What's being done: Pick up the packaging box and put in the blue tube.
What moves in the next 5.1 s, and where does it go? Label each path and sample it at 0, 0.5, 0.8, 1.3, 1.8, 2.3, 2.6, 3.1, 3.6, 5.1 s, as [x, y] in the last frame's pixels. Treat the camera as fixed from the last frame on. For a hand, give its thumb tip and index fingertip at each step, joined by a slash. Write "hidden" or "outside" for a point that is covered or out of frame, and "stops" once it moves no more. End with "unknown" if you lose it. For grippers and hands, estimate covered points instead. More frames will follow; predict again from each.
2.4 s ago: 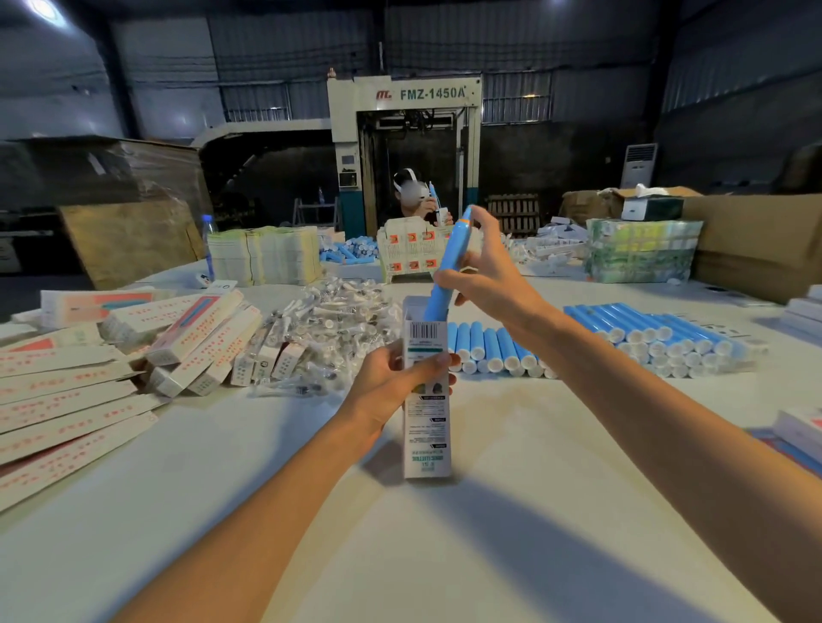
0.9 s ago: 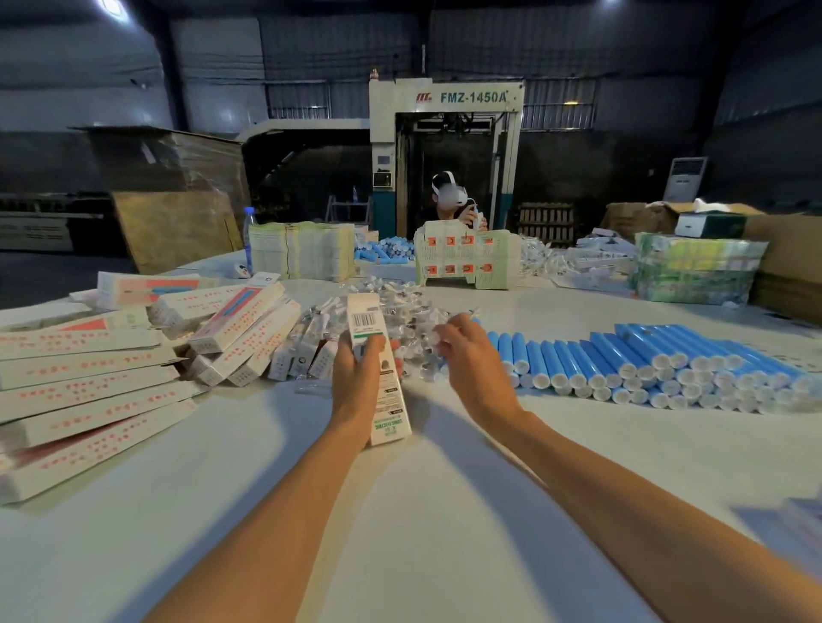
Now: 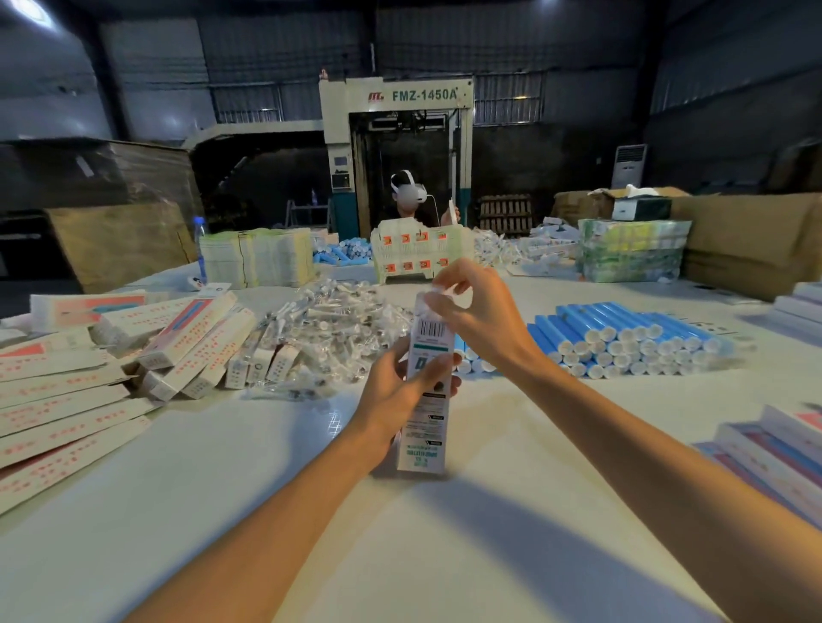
white printed packaging box: [428, 389] [431, 393] [435, 400] [435, 408] [434, 412] [433, 410] [429, 410] [420, 408] [411, 399] outside
left hand: [456, 354]/[444, 341] [444, 356]/[414, 310] [449, 359]/[432, 322] [464, 394]/[442, 334] [468, 400]/[438, 329] [467, 397]/[434, 325] [460, 392]/[431, 325] [448, 380]/[417, 329] [419, 343]/[401, 344] [450, 427]/[465, 422]
right hand: [429, 296]/[435, 291] [447, 337]/[452, 320] [450, 341]/[440, 320] [469, 314]/[465, 310] [468, 316]/[449, 317] [463, 331]/[453, 326] [459, 333]/[437, 323] [440, 348]/[434, 329] [414, 369]/[397, 361] outside

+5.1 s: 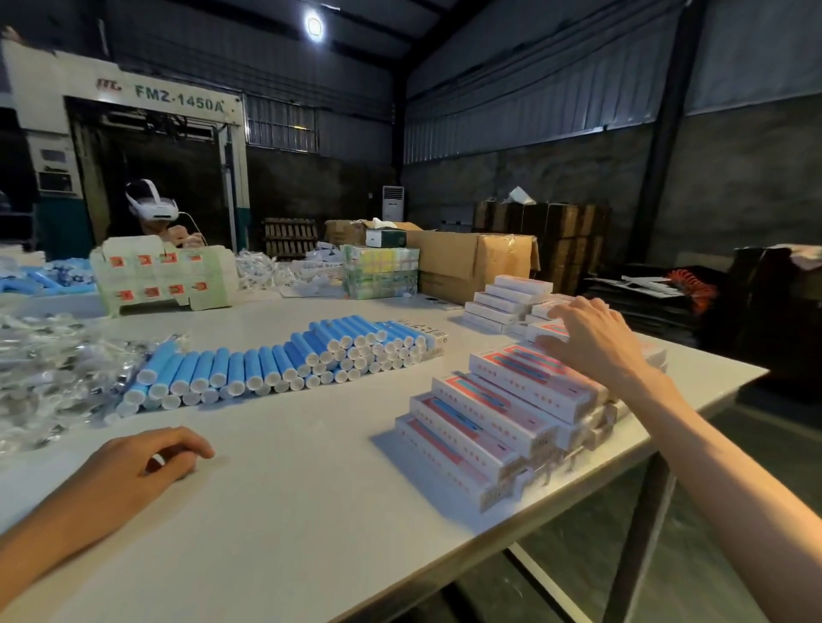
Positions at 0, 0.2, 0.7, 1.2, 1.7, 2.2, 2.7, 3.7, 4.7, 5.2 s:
white printed packaging box: [559, 308] [576, 307] hidden hidden hidden hidden hidden hidden hidden hidden
white printed packaging box: outside outside outside outside outside outside [56, 396] [81, 418] [1, 419] outside
left hand: [182, 465]/[200, 454] [193, 454]/[212, 445] [115, 435]/[120, 443] outside outside outside [91, 401]/[92, 392] [143, 393]/[147, 396] [46, 398]/[58, 397] outside
right hand: [538, 337]/[548, 314] [416, 301]/[421, 304] [119, 402]/[134, 414] [117, 425]/[123, 446] [110, 426]/[114, 448] [129, 417]/[125, 436] [142, 347]/[146, 340] [198, 301]/[239, 276] [140, 389]/[118, 387] unknown

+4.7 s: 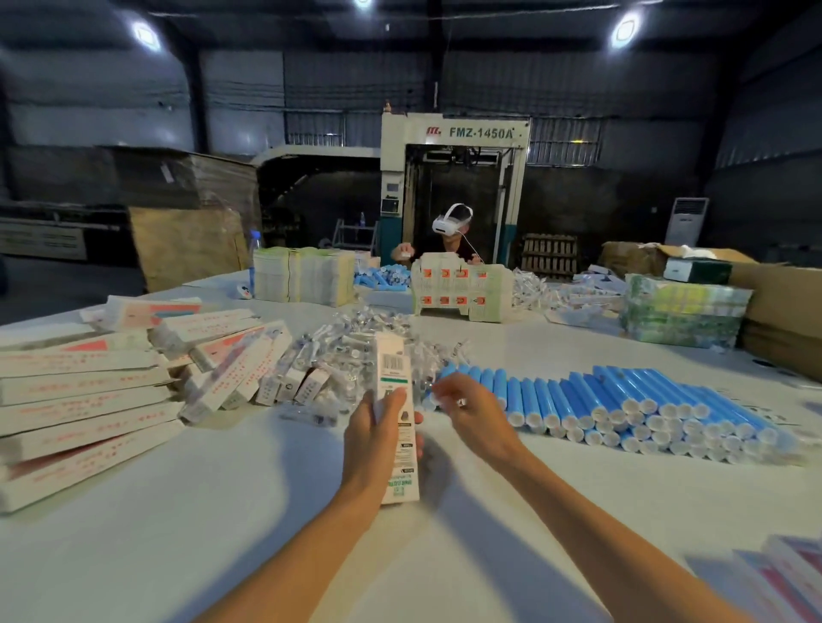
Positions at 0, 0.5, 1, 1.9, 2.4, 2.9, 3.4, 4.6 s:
white printed packaging box: [397, 421] [357, 404] [374, 401] [494, 472] [486, 467] [504, 468] [497, 471] [502, 485]
small clear-wrapped applicator: [456, 402] hidden hidden [538, 344] hidden hidden hidden hidden
left hand: [397, 390]/[401, 389] [364, 372]/[369, 373] [383, 372]/[387, 379] [500, 448]/[497, 438] [485, 441]/[492, 436] [509, 457]/[486, 368] [510, 467]/[498, 385] [505, 487]/[508, 397]

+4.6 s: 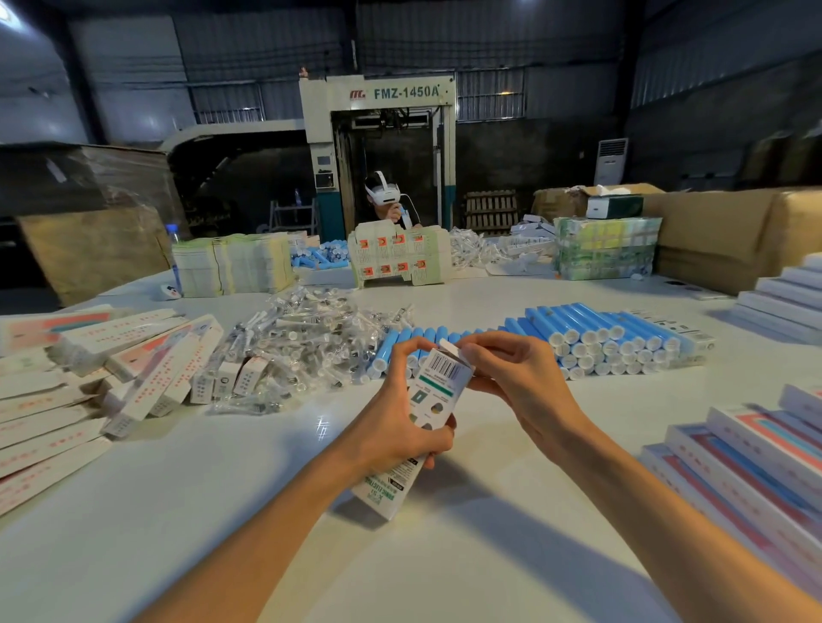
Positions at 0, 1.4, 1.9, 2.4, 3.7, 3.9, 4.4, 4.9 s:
white printed packaging box: [414, 430] [417, 432] [416, 433] [415, 434] [699, 332] outside hidden hidden
left hand: [443, 434]/[434, 350] [454, 404]/[423, 342] [452, 406]/[420, 343] [451, 408]/[422, 346] [474, 431]/[483, 435] [477, 445]/[490, 453] [474, 445]/[486, 449] [403, 398]/[410, 385]
right hand: [464, 349]/[457, 352] [440, 362]/[441, 348] [438, 362]/[439, 347] [433, 366]/[430, 345] [683, 345]/[687, 318] outside outside [424, 391]/[417, 400]

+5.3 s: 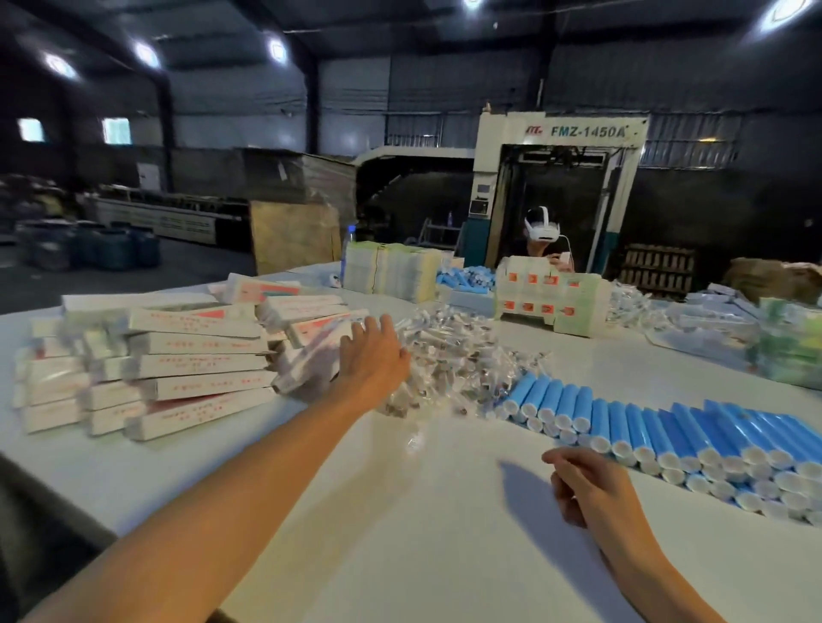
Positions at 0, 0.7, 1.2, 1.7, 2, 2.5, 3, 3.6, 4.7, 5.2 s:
white printed packaging box: [316, 355] [308, 343] [527, 384] [531, 427] [536, 434] [546, 447] [542, 448] [442, 408] [459, 398] [514, 432]
blue tube with white cap: hidden hidden hidden hidden hidden [618, 317] [583, 356] hidden hidden hidden
left hand: [404, 345]/[383, 321] [329, 351]/[306, 322] [506, 358]/[530, 360] [532, 408]/[535, 401] [546, 423]/[546, 406] [559, 437]/[552, 423] [553, 430]/[553, 417] [436, 382]/[441, 390] [460, 374]/[466, 372] [522, 407]/[531, 404]
right hand: [560, 467]/[546, 468] [558, 469]/[542, 466] [607, 444]/[595, 427] [719, 421]/[722, 416] [730, 431]/[731, 419] [615, 311]/[657, 297] [569, 368]/[590, 317] [498, 389]/[498, 380] [509, 431]/[497, 399] [608, 391]/[644, 327]

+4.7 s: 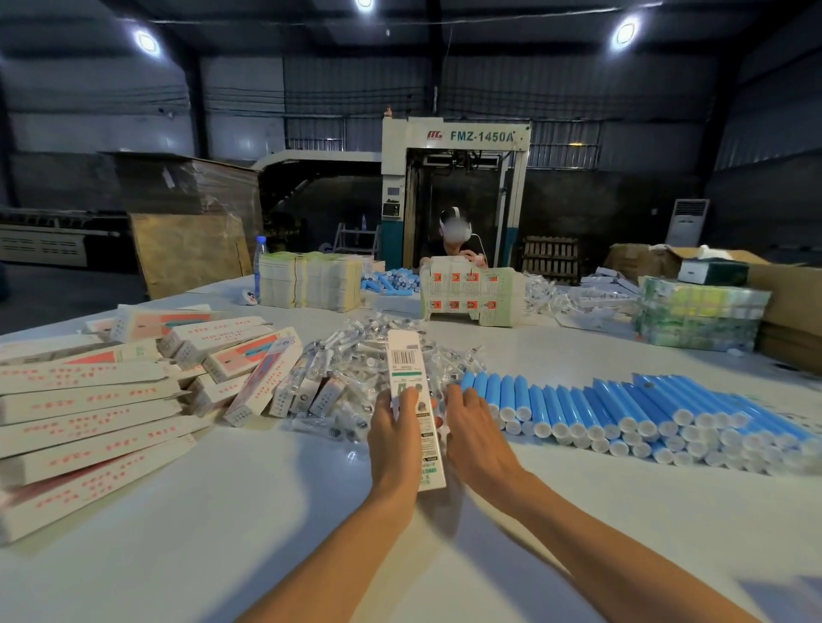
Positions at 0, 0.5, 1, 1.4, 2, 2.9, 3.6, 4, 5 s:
white printed packaging box: [415, 414] [472, 438] [500, 467] [504, 462] [513, 465] [506, 491] [507, 493] stops
small clear-wrapped applicator: hidden [562, 358] [535, 353] hidden hidden hidden hidden hidden hidden
left hand: [409, 387]/[415, 384] [476, 412]/[482, 406] [508, 436]/[518, 426] [517, 437]/[517, 424] [527, 444]/[491, 368] [540, 494]/[521, 402] [538, 494]/[515, 388] [549, 497]/[514, 389] [540, 496]/[514, 397]
right hand: [462, 435]/[446, 405] [549, 381]/[573, 318] [523, 357]/[532, 327] [519, 371]/[511, 350] [536, 418]/[533, 377] [554, 391]/[555, 387] [548, 400]/[549, 399] [550, 401]/[545, 403] [550, 409]/[549, 406]

